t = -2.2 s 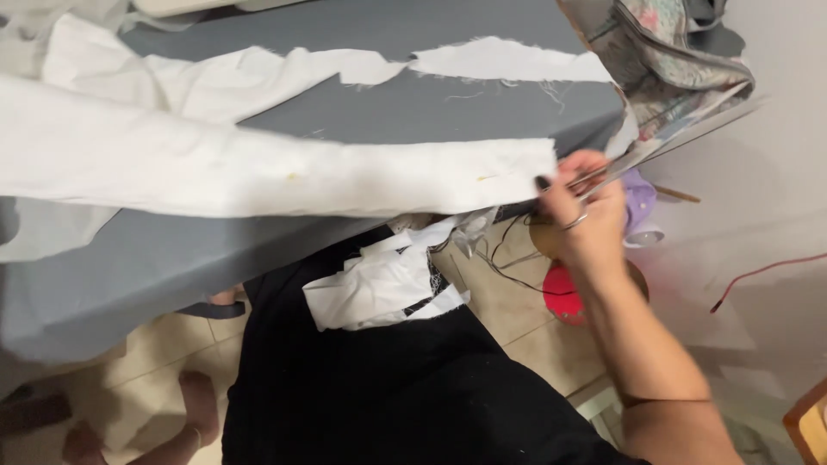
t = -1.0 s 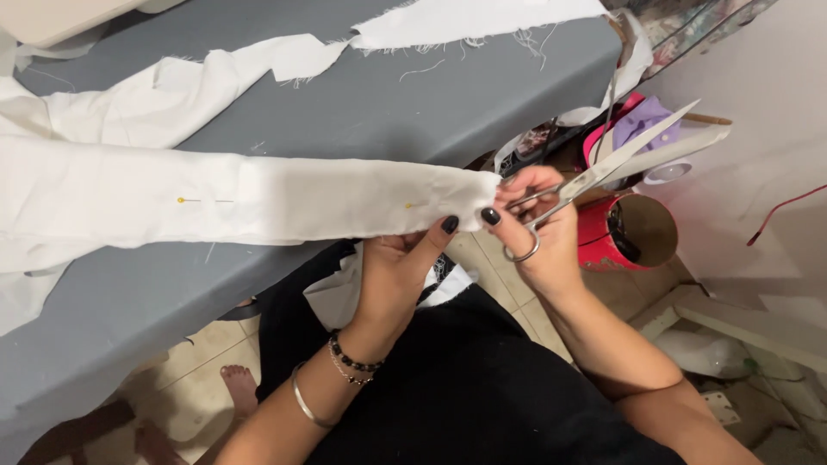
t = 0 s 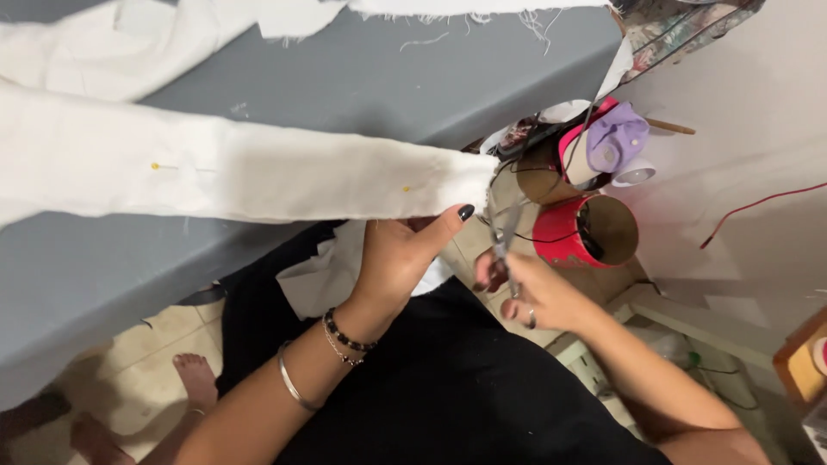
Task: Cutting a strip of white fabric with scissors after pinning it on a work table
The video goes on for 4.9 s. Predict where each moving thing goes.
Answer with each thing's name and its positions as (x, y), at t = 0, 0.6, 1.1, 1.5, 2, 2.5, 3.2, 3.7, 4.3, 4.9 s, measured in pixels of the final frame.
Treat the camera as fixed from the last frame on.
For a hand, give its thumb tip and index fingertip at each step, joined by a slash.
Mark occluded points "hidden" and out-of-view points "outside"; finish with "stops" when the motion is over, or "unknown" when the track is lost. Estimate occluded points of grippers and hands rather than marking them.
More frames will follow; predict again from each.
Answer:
metal scissors: (500, 251) (474, 246) (476, 244) (476, 247) (477, 250) (478, 252) (478, 253) (474, 252) (474, 257) (474, 262)
left hand: (468, 203)/(457, 178) (463, 209)/(461, 197) (464, 212)/(461, 190) (464, 213)/(461, 194) (454, 224)/(453, 207) (447, 230)/(449, 205) (448, 226)/(449, 190) (447, 227)/(448, 194) (435, 232)/(442, 205) (433, 255)/(440, 228)
right hand: (498, 317)/(479, 274) (466, 323)/(457, 282) (464, 322)/(462, 287) (462, 320)/(463, 290) (463, 321)/(467, 295) (464, 322)/(474, 299) (461, 323)/(473, 302) (466, 331)/(468, 296) (466, 332)/(475, 305) (475, 347)/(476, 309)

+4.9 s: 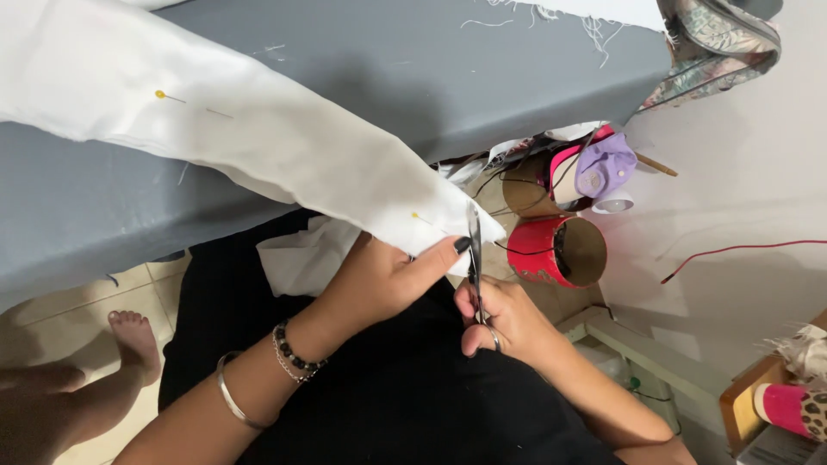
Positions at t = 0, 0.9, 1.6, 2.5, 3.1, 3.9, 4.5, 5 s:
metal scissors: (476, 266) (473, 271) (475, 277) (468, 275) (471, 279) (468, 275) (464, 278) (462, 277)
pinned white fabric strip: (229, 116) (236, 122) (241, 127) (242, 132) (249, 140) (255, 144) (256, 147) (267, 146)
left hand: (446, 253)/(456, 226) (440, 258)/(451, 228) (434, 265)/(444, 223) (427, 253)/(426, 214) (441, 258)/(432, 219) (426, 265)/(418, 224) (419, 263)/(412, 238) (412, 273)/(408, 254)
right hand: (466, 353)/(468, 313) (468, 353)/(477, 323) (472, 359)/(482, 328) (475, 361)/(477, 321) (479, 368)/(466, 318) (474, 361)/(479, 323) (469, 362)/(467, 319) (475, 361)/(483, 320)

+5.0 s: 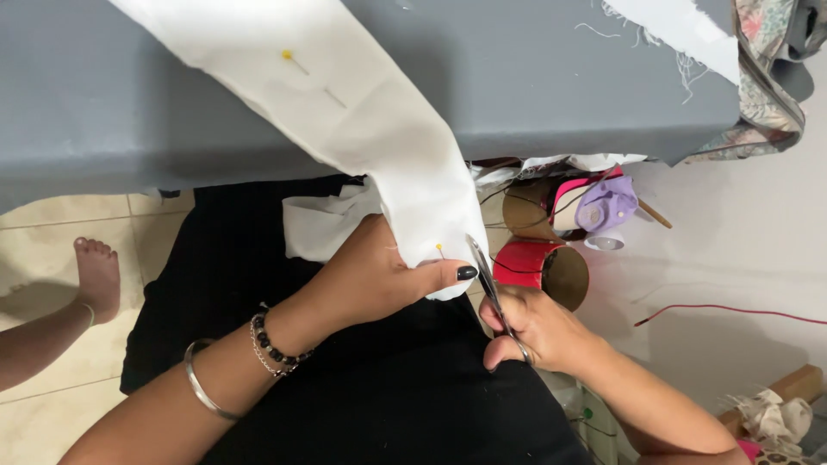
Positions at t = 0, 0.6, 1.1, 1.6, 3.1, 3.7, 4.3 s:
metal scissors: (487, 282) (487, 283) (483, 277) (470, 277) (463, 276) stops
pinned white fabric strip: (344, 105) (354, 108) (369, 99) (370, 98) (351, 122) (357, 121) (358, 120)
left hand: (462, 266)/(455, 247) (444, 273)/(426, 269) (432, 273)/(389, 296) (416, 285)/(389, 308) (376, 278)/(316, 317) (374, 289)/(373, 304) (372, 291)/(380, 299)
right hand: (488, 367)/(499, 328) (506, 369)/(521, 332) (506, 365)/(514, 325) (497, 363)/(506, 316) (513, 364)/(521, 313) (508, 360)/(511, 305) (513, 356)/(521, 302)

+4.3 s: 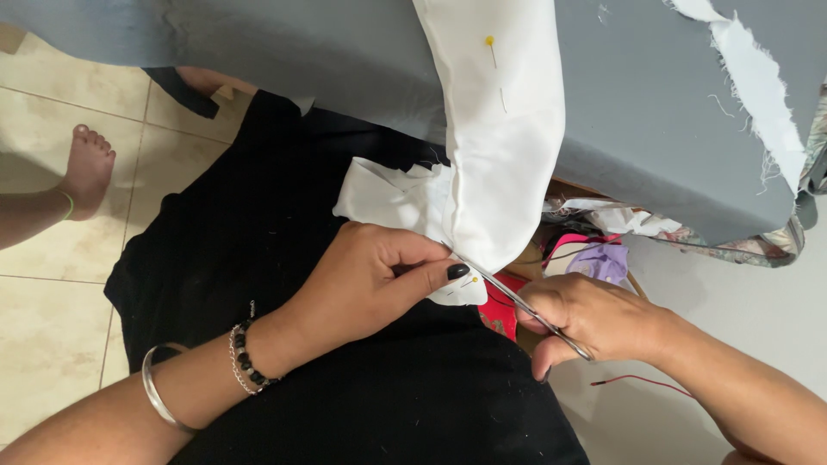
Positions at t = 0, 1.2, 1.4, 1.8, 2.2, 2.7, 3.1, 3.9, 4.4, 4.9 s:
metal scissors: (501, 287) (497, 280) (495, 275) (504, 294) (572, 310) (570, 261) (544, 210) (545, 205) (530, 207) (586, 205)
pinned white fabric strip: (504, 107) (460, 116) (443, 110) (436, 103) (432, 95) (436, 99) (437, 104) (442, 108) stops
left hand: (456, 268)/(454, 279) (468, 266)/(466, 266) (471, 248)/(461, 234) (492, 243)/(494, 224) (498, 240)/(488, 257) (468, 232)/(465, 214) (440, 211)/(456, 208) (487, 249)/(488, 235) (494, 249)/(504, 230) (492, 243)/(504, 222)
right hand: (535, 373)/(552, 326) (507, 386)/(506, 344) (495, 376)/(494, 333) (506, 380)/(512, 341) (500, 291)/(529, 271) (536, 281)/(537, 263) (526, 241)/(533, 232) (517, 235)/(523, 230) (512, 231)/(520, 227) (525, 246)/(547, 210)

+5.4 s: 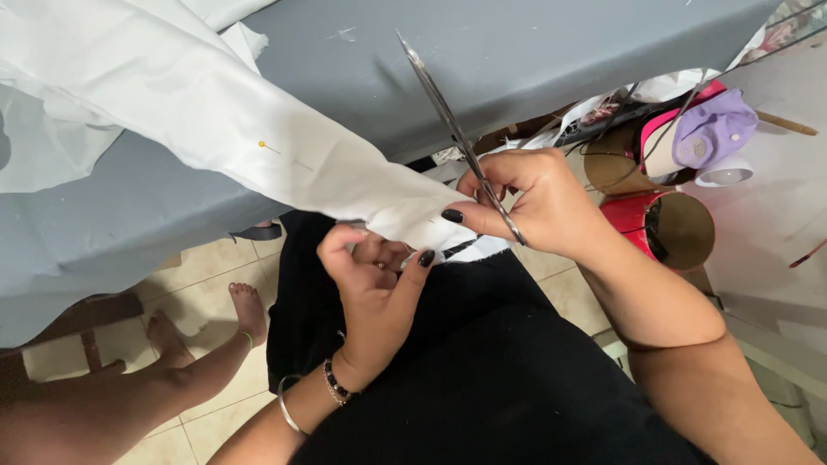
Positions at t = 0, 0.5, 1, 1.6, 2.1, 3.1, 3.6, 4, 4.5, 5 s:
metal scissors: (468, 152) (476, 159) (514, 197) (538, 181) (507, 236) (496, 233) (500, 235) (501, 239) (508, 244) (507, 246)
pinned white fabric strip: (313, 165) (313, 167) (316, 164) (317, 166) (322, 156) (342, 148) (343, 151) stops
left hand: (421, 254)/(365, 234) (439, 236)/(439, 204) (445, 233)/(437, 199) (443, 236)/(434, 200) (452, 203)/(436, 165) (504, 212)/(478, 168) (492, 220)/(465, 178) (485, 220)/(459, 180) (474, 228)/(465, 189) (469, 230)/(465, 193)
right hand: (450, 216)/(467, 202) (463, 203)/(474, 188) (470, 233)/(478, 222) (481, 241)/(492, 222) (547, 323)/(524, 298) (487, 319)/(479, 278) (484, 316)/(486, 288) (481, 315)/(490, 292) (484, 306)/(502, 297) (481, 311)/(505, 299)

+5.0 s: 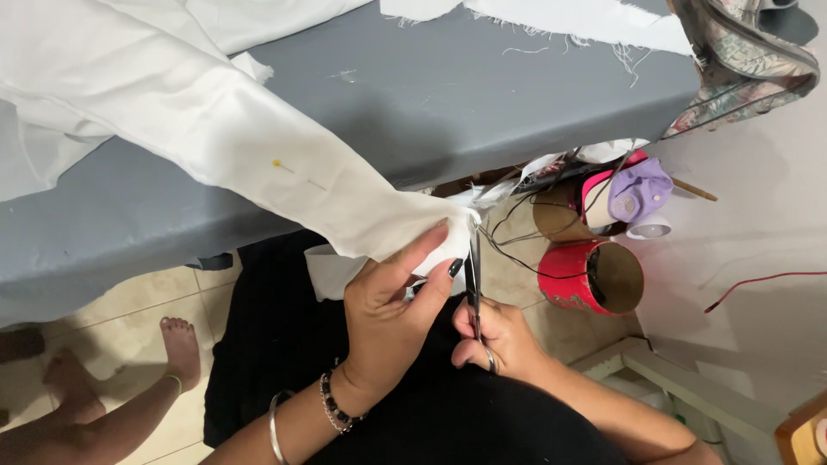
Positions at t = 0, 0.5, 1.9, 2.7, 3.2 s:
metal scissors: (473, 284) (473, 282) (486, 292) (492, 297) (473, 289)
pinned white fabric strip: (324, 189) (325, 193) (333, 200) (337, 205) (341, 207)
left hand: (444, 266)/(443, 230) (433, 287)/(434, 251) (415, 310)/(424, 275) (403, 314)/(413, 284) (395, 322)/(407, 293)
right hand: (447, 348)/(470, 337) (480, 363)/(467, 321) (496, 373)/(506, 339) (505, 375)/(518, 338) (509, 371)/(495, 314)

